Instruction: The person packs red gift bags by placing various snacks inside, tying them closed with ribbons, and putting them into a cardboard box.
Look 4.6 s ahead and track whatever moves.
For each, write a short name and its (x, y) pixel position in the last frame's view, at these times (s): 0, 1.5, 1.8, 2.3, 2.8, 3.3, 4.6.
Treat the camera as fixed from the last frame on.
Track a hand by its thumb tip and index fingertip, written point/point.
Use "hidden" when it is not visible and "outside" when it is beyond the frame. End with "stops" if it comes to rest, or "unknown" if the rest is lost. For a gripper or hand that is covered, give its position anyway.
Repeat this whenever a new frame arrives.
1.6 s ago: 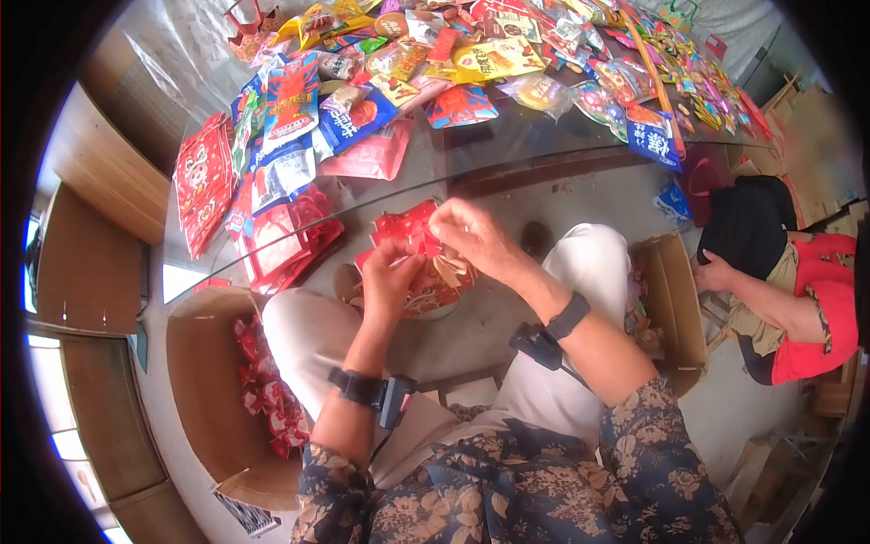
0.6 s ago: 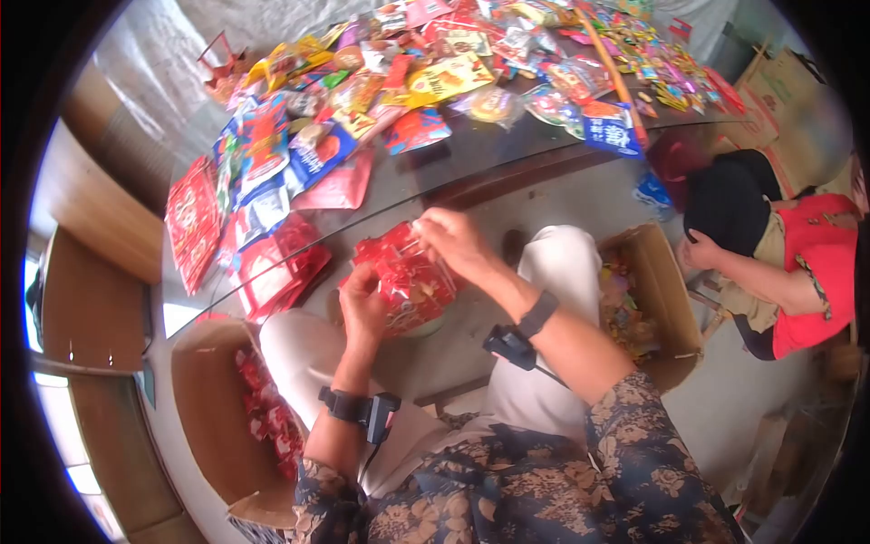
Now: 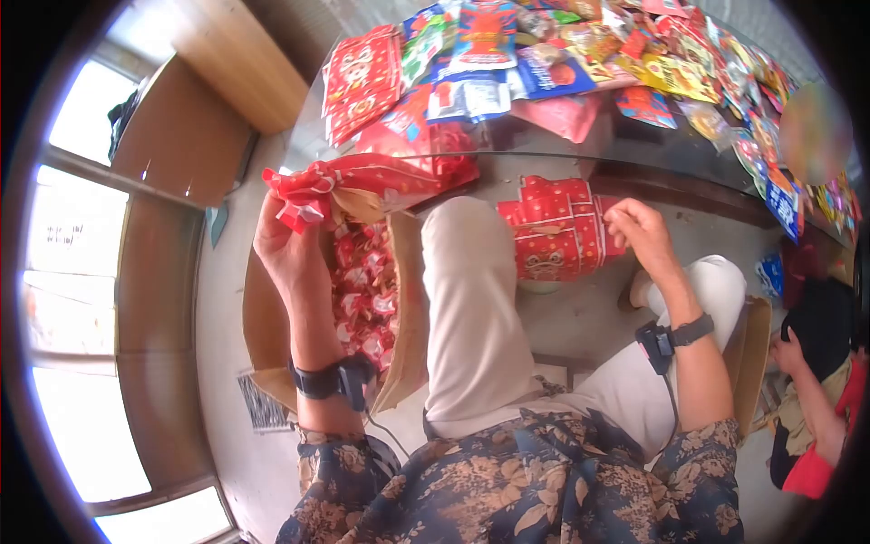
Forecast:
red patterned gift bag with gold ribbon: (356, 188) (296, 330) (302, 328) (319, 330) (313, 321) (310, 320) (305, 331)
left hand: (308, 196)/(301, 176) (286, 325)/(282, 323) (293, 323)/(285, 320) (327, 330)/(326, 331) (329, 325)/(336, 325) (327, 323)/(334, 322) (307, 315)/(307, 314)
right hand: (614, 212)/(610, 220) (594, 234)/(592, 244) (592, 239)/(591, 249) (592, 249)/(591, 256) (591, 255)/(590, 261) (591, 255)/(590, 261) (586, 237)/(586, 245)

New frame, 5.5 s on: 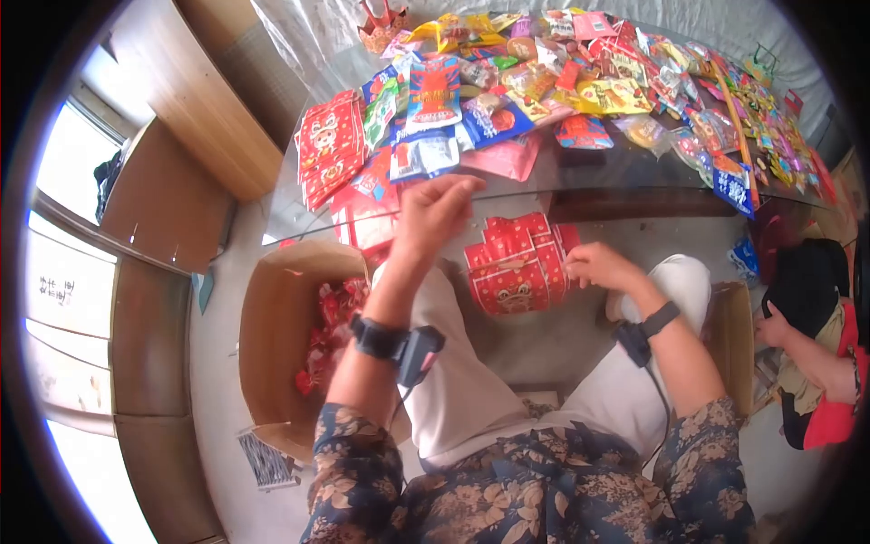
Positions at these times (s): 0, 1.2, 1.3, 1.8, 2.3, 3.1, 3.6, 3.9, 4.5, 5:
red patterned gift bag with white lining: (517, 269) (517, 269) (517, 269) (517, 269) (536, 270) (530, 276) (569, 277) (589, 278) (581, 296) (566, 301)
left hand: (467, 182)/(481, 190) (471, 210)/(481, 214) (468, 222)/(473, 222) (500, 248)/(497, 232) (503, 245)/(502, 242) (502, 259)/(499, 251) (525, 261)/(528, 258) (545, 288)/(549, 278) (531, 314)/(543, 307) (548, 345)/(557, 338)
right hand: (568, 269)/(567, 273) (615, 187)/(606, 202) (602, 204)/(594, 215) (597, 221)/(586, 234) (601, 222)/(591, 234) (600, 225)/(589, 239) (593, 231)/(584, 242) (583, 243)/(569, 249) (601, 273)/(596, 263) (563, 304)/(551, 304)

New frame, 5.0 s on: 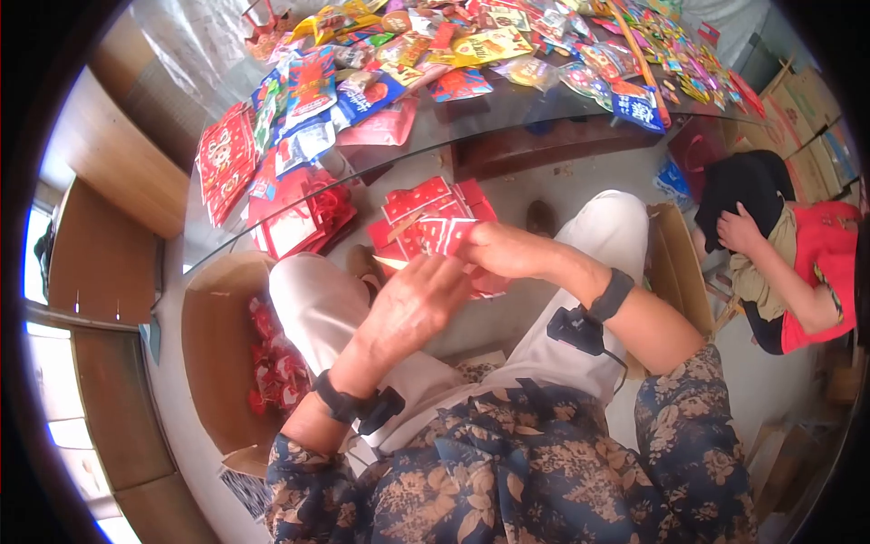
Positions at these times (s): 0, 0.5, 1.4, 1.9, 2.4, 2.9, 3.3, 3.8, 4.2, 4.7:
red patterned gift bag with white lining: (450, 248) (480, 263) (398, 198) (391, 189) (397, 192) (415, 200) (435, 182) (445, 180) (441, 178) (429, 186)
white snack packet with red print: hidden hidden hidden (426, 19) (426, 19) (426, 19) (426, 19) (426, 19) (434, 12) (430, 72)
left hand: (448, 299)/(455, 288) (446, 317)/(460, 301) (381, 218)/(375, 213) (374, 214)/(369, 210) (378, 213)/(373, 208) (392, 214)/(387, 205) (427, 185)/(416, 182) (432, 182)/(420, 179) (427, 172)/(417, 170) (412, 139)/(410, 147)
right hand: (458, 254)/(448, 258) (454, 290)/(458, 293) outside (384, 492)/(357, 473) (423, 301)/(416, 301) (452, 167)/(446, 171) (448, 93)/(441, 80) (403, 56)/(399, 35) (427, 14)/(425, 3) (490, 53)/(467, 47)

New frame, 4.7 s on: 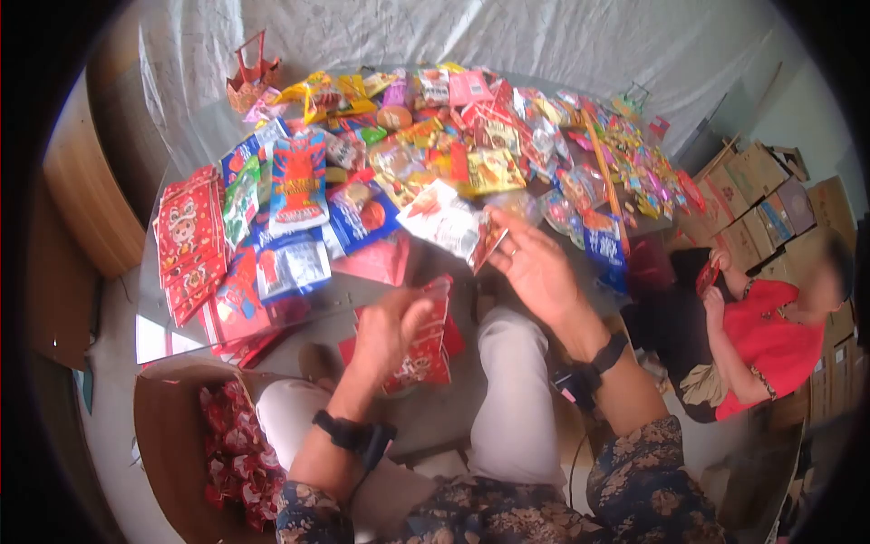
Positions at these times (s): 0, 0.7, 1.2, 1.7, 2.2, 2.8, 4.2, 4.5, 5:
red patterned gift bag with white lining: (424, 330) (450, 371) (429, 370) (436, 345) (437, 355) (436, 348) (423, 333) stops
white snack packet with red print: (449, 222) (442, 302) (494, 281) (506, 310) (474, 349) hidden hidden hidden hidden
left hand: (430, 301)/(420, 302) (417, 293)/(418, 310) (437, 339)/(424, 310) (420, 370)/(424, 359) (425, 377)/(432, 369) (416, 370)/(417, 364) (410, 354)/(418, 347) stops
right hand: (526, 234)/(500, 214) (485, 337)/(479, 324) (539, 314)/(535, 309) (566, 306)/(557, 296) (503, 330)/(496, 326) (467, 328)/(465, 322) (431, 181)/(425, 165) (435, 175)/(430, 167) (457, 167)/(449, 164)

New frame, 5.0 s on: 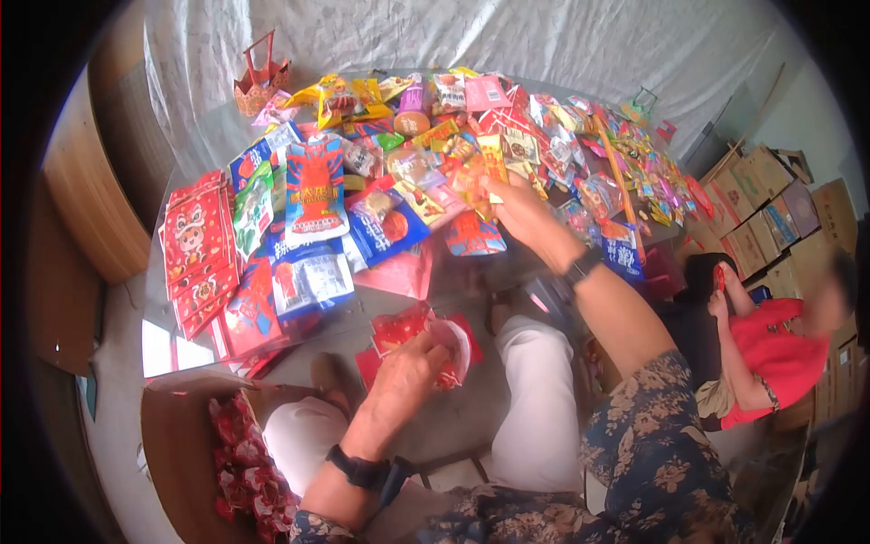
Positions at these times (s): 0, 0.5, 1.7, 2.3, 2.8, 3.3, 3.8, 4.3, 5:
red patterned gift bag with white lining: (447, 355) (458, 365) (463, 369) (458, 365) (466, 371) (474, 370) (467, 377) (467, 368) (456, 368)
orange and yellow snack packet: (477, 177) (481, 345) (490, 372) (470, 372) (482, 372) (489, 383) (480, 383) (469, 376) (460, 381)
left hand: (438, 374)/(446, 361) (449, 378)/(452, 372) (449, 388)/(450, 385) (443, 384)/(446, 377) (452, 392)/(454, 387) (451, 390)/(453, 386) (449, 397)/(451, 391) (445, 384)/(445, 376) (432, 378)/(439, 374)
right hand: (483, 177)/(474, 175) (482, 341)/(464, 333) (490, 381)/(483, 365) (486, 369)/(483, 365) (499, 378)/(496, 375) (506, 367)/(501, 367) (500, 372)/(493, 365) (499, 297)/(491, 287) (374, 219)/(380, 193)

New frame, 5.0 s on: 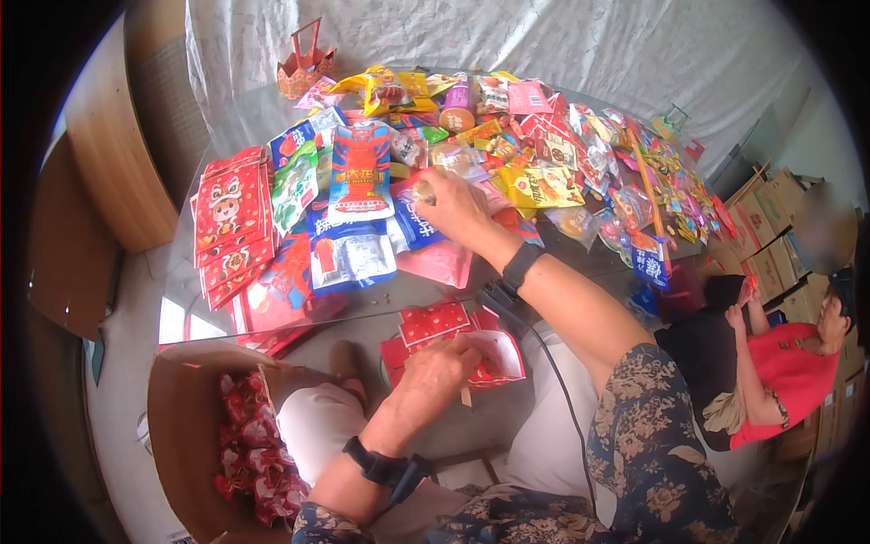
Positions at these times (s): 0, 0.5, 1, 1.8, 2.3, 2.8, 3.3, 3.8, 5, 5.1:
red patterned gift bag with white lining: (489, 359) (491, 366) (490, 364) (495, 359) (484, 347) (478, 357) (477, 345) (479, 346) (473, 339) (470, 338)
small round pastry in clear purple wrapper: (424, 193) (501, 314) (492, 356) (495, 361) hidden hidden hidden hidden hidden hidden
left hand: (465, 367)/(472, 363) (469, 377)/(473, 369) (471, 380)/(473, 372) (478, 381)/(481, 369) (475, 373)/(476, 361) (482, 351)/(485, 339) (474, 357)/(480, 369) (483, 347)/(491, 351) stops
right hand: (419, 205)/(427, 181) (508, 328)/(500, 301) (506, 367)/(498, 352) (526, 364)/(522, 360) (522, 333)/(518, 326) (496, 366)/(488, 374) (494, 376)/(483, 385) (492, 395)/(483, 403) (476, 397)/(471, 384) (473, 396)/(471, 381)

